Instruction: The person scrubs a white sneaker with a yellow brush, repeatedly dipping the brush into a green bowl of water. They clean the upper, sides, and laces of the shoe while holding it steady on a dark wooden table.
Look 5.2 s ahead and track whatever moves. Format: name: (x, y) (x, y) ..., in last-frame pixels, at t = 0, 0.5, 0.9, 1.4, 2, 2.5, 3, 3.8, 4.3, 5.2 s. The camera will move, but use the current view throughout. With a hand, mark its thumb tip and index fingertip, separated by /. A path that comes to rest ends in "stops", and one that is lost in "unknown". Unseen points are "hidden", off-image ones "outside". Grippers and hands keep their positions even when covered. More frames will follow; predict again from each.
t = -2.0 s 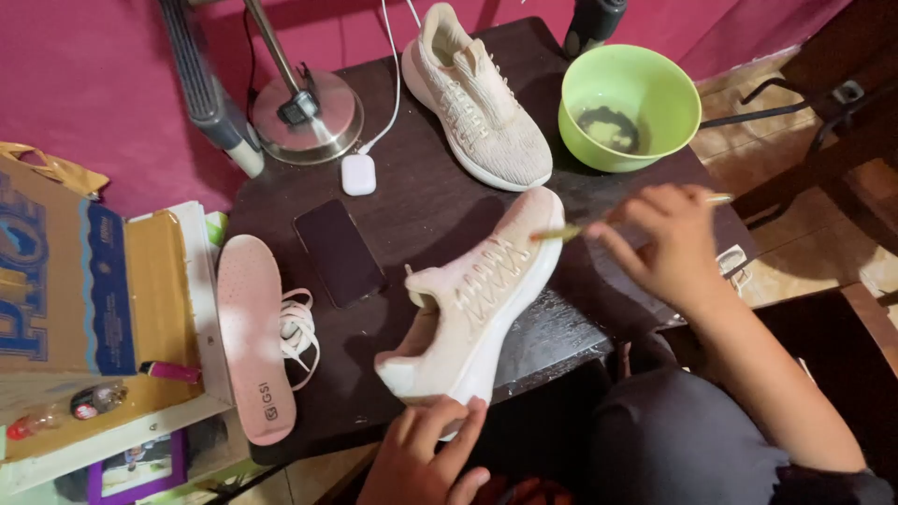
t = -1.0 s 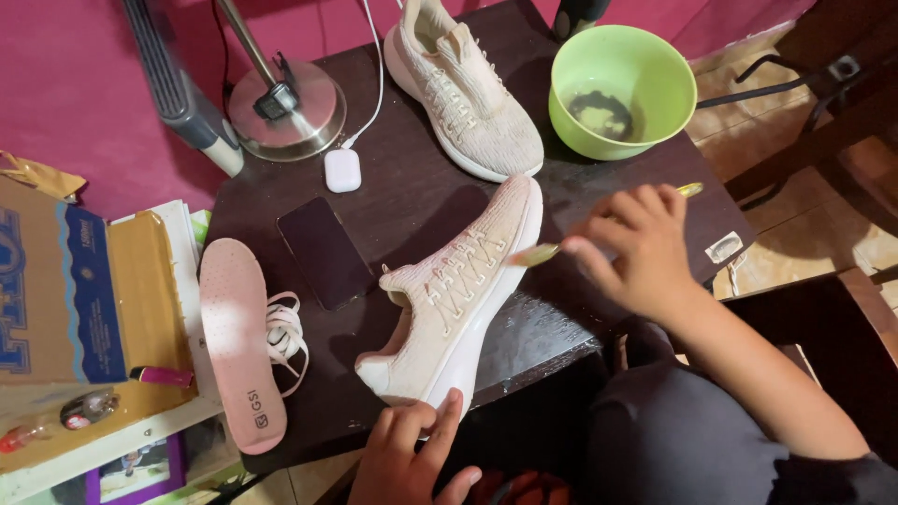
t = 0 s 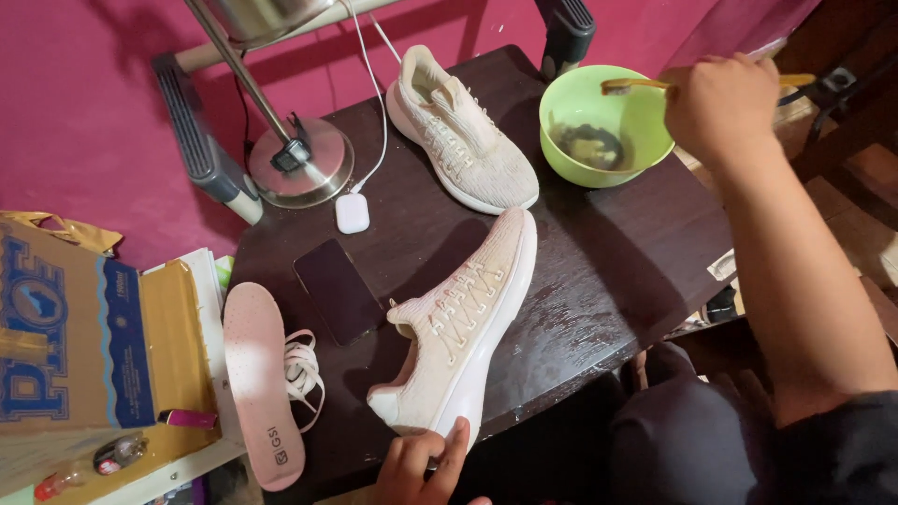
white knit sneaker: (457, 323) (475, 334) (476, 333) (474, 332) (467, 331) (465, 328) (464, 325) (475, 331) (475, 335) (466, 330)
yellow toothbrush: (707, 83) (727, 138) (586, 318) (610, 284) (586, 291) (582, 282) (599, 269) (587, 273) (564, 330) (571, 314)
left hand: (488, 503)/(463, 426) outside/(485, 439) outside/(486, 438) outside/(484, 434) (496, 500)/(477, 431) (495, 498)/(474, 430) (495, 495)/(472, 426) outside/(484, 432) outside/(485, 435) (500, 504)/(474, 430)
right hand: (685, 91)/(698, 94) (709, 149)/(690, 132) (566, 350)/(571, 344) (563, 306)/(581, 300) (554, 333)/(559, 309) (563, 313)/(559, 301) (567, 292)/(569, 277) (543, 302)/(561, 287) (521, 366)/(530, 350) (538, 349)/(540, 328)

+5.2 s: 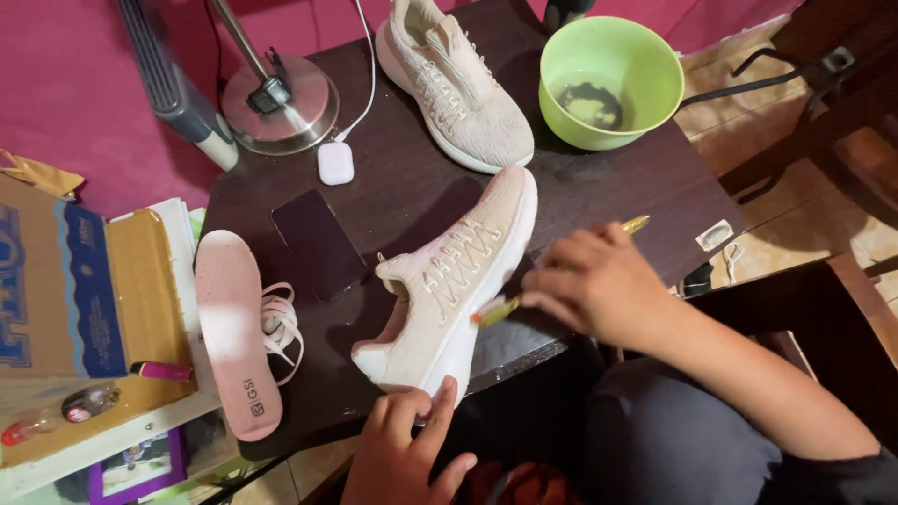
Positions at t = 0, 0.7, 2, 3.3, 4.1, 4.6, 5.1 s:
yellow toothbrush: (558, 272) (580, 255) (546, 292) (516, 299) (555, 260) (523, 312) (532, 271)
left hand: (475, 456)/(452, 385) (474, 451)/(448, 382) (474, 463)/(451, 390) (468, 459)/(454, 403) (472, 472)/(459, 425) (474, 470)/(463, 425) (474, 460)/(453, 416)
right hand: (522, 306)/(525, 285) (536, 287)/(543, 264) (515, 330)/(516, 309) (481, 338)/(486, 321) (520, 283)/(517, 270) (490, 351)/(491, 335) (495, 310)/(498, 291)

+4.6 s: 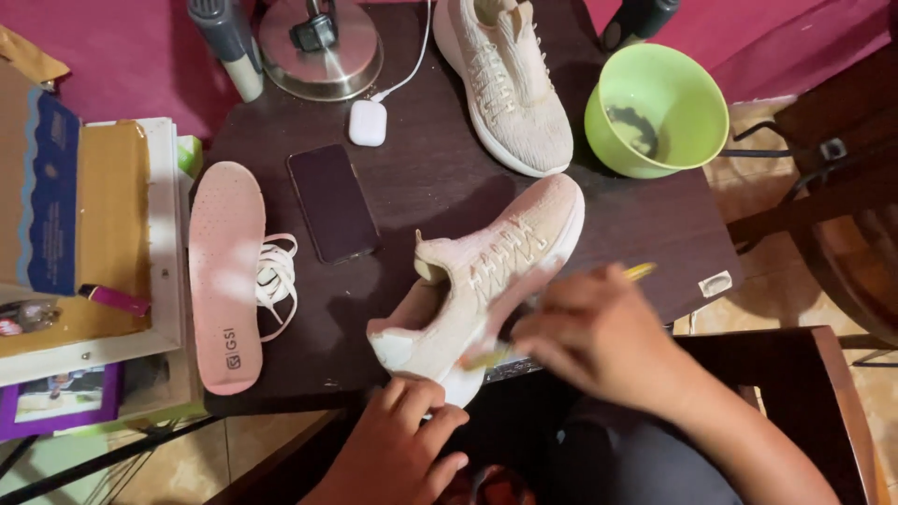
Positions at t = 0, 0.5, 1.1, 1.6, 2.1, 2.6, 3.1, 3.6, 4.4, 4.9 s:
white knit sneaker: (478, 283) (469, 273) (461, 264) (462, 266) (473, 268) (476, 275) (488, 272) stops
yellow toothbrush: (558, 317) (573, 278) (521, 329) (540, 293) (563, 272) (526, 323) (546, 300) (532, 339) (554, 326) (539, 334)
left hand: (462, 465)/(459, 418) (462, 454)/(451, 407) (424, 408)/(424, 406) (423, 401)/(421, 417) (428, 399)/(427, 411) (445, 418)/(450, 383) (445, 414)/(418, 318) (454, 422)/(415, 319) (462, 425)/(432, 326) (455, 417)/(420, 323)
right hand: (518, 349)/(517, 333) (526, 309)/(530, 290) (482, 372)/(490, 349) (499, 322)/(495, 308) (497, 314)/(522, 272) (469, 376)/(496, 329) (496, 349)/(505, 303) (482, 402)/(515, 356) (482, 382)/(523, 346) (487, 405)/(517, 357)

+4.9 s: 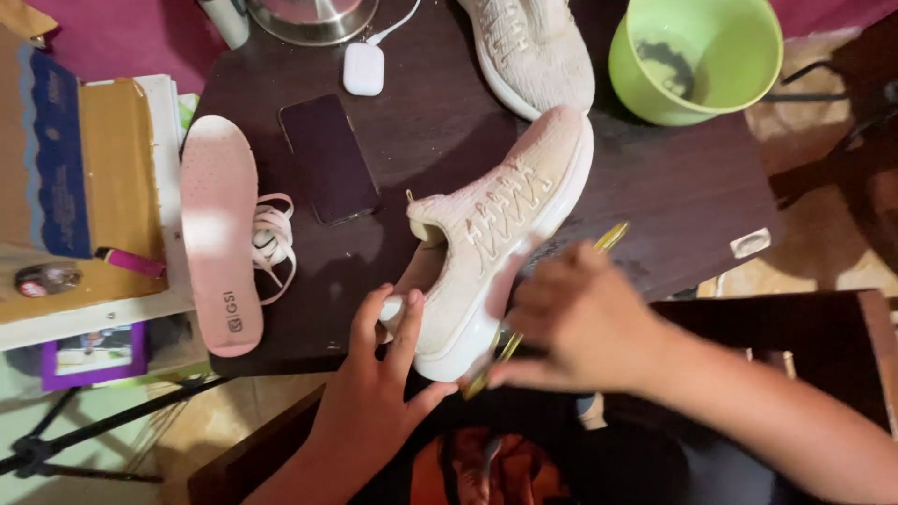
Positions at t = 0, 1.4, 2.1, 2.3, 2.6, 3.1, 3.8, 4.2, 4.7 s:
yellow toothbrush: (544, 310) (548, 319) (527, 341) (565, 314) (596, 306) (564, 292) (571, 347) (540, 350) (539, 339)
left hand: (456, 392)/(416, 296) (461, 385)/(431, 302) (462, 389)/(438, 308) (455, 391)/(432, 307) (457, 392)/(435, 308) (462, 398)/(435, 314) (462, 397)/(437, 309) (477, 424)/(429, 307) (480, 397)/(439, 311)
right hand: (485, 385)/(520, 333) (464, 368)/(527, 350) (433, 386)/(497, 368) (469, 362)/(538, 348) (486, 352)/(553, 334) (494, 359)/(544, 322) (484, 404)/(545, 379) (470, 394)/(513, 376) (510, 426)/(534, 370)

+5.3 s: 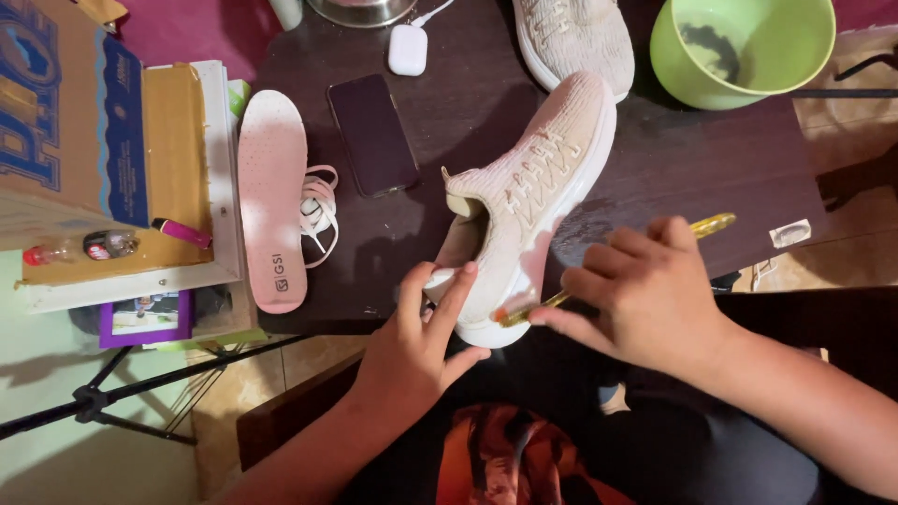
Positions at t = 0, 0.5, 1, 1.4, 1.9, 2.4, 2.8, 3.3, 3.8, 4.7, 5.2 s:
white knit sneaker: (523, 206) (519, 208) (512, 208) (508, 207) (513, 211) (517, 216) (515, 216) (516, 216) (513, 211) (508, 208) (503, 202)
yellow toothbrush: (613, 269) (618, 274) (616, 263) (590, 285) (602, 277) (594, 288) (628, 243) (601, 255) (593, 243) (606, 239) (648, 190)
left hand: (486, 356)/(469, 274) (484, 357)/(464, 272) (486, 366)/(456, 268) (481, 356)/(454, 265) (482, 356)/(460, 269) (486, 359)/(460, 274) (488, 361)/(459, 273) (484, 362)/(462, 276) (485, 354)/(464, 272) (479, 355)/(492, 293) (479, 350)/(479, 297)
right hand: (525, 319)/(588, 295) (537, 344)/(593, 315) (539, 320)/(592, 290) (531, 349)/(569, 312) (539, 343)/(575, 306) (536, 357)/(552, 305) (549, 280)/(592, 256) (539, 313)/(551, 270) (540, 289)/(565, 263) (540, 289)/(565, 259) (558, 225)/(604, 200)

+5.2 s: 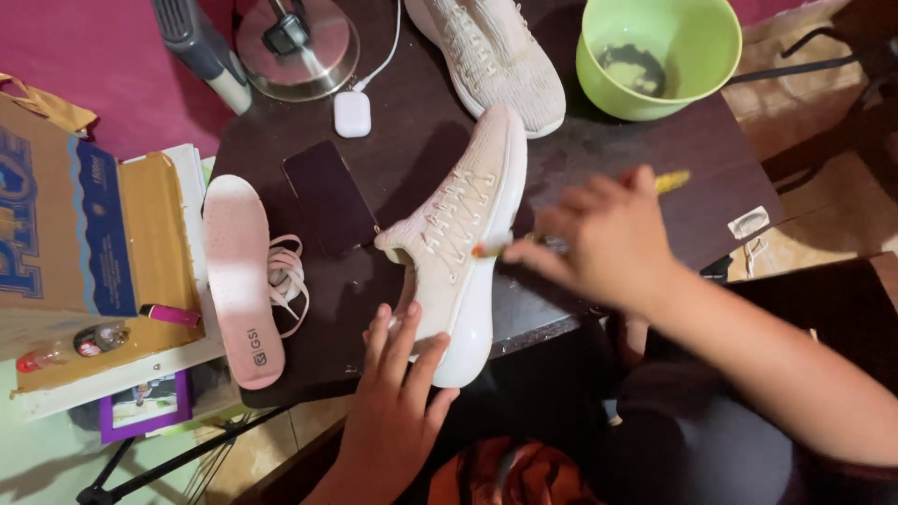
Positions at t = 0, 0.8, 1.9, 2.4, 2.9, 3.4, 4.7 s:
white knit sneaker: (456, 244) (454, 245) (433, 239) stops
yellow toothbrush: (581, 216) (540, 263) (542, 284) (544, 313) (536, 314) (540, 253) (554, 247)
left hand: (457, 392)/(446, 340) (453, 390)/(442, 349) (448, 384)/(434, 331) (451, 383)/(419, 318) (452, 382)/(421, 317) (466, 399)/(448, 330) (471, 404)/(449, 329)
right hand: (503, 262)/(546, 229) (505, 299)/(529, 300) (539, 286)/(484, 293) (535, 328)/(477, 330) (527, 314)/(472, 330) (527, 258)/(482, 254) (540, 257)/(500, 232)

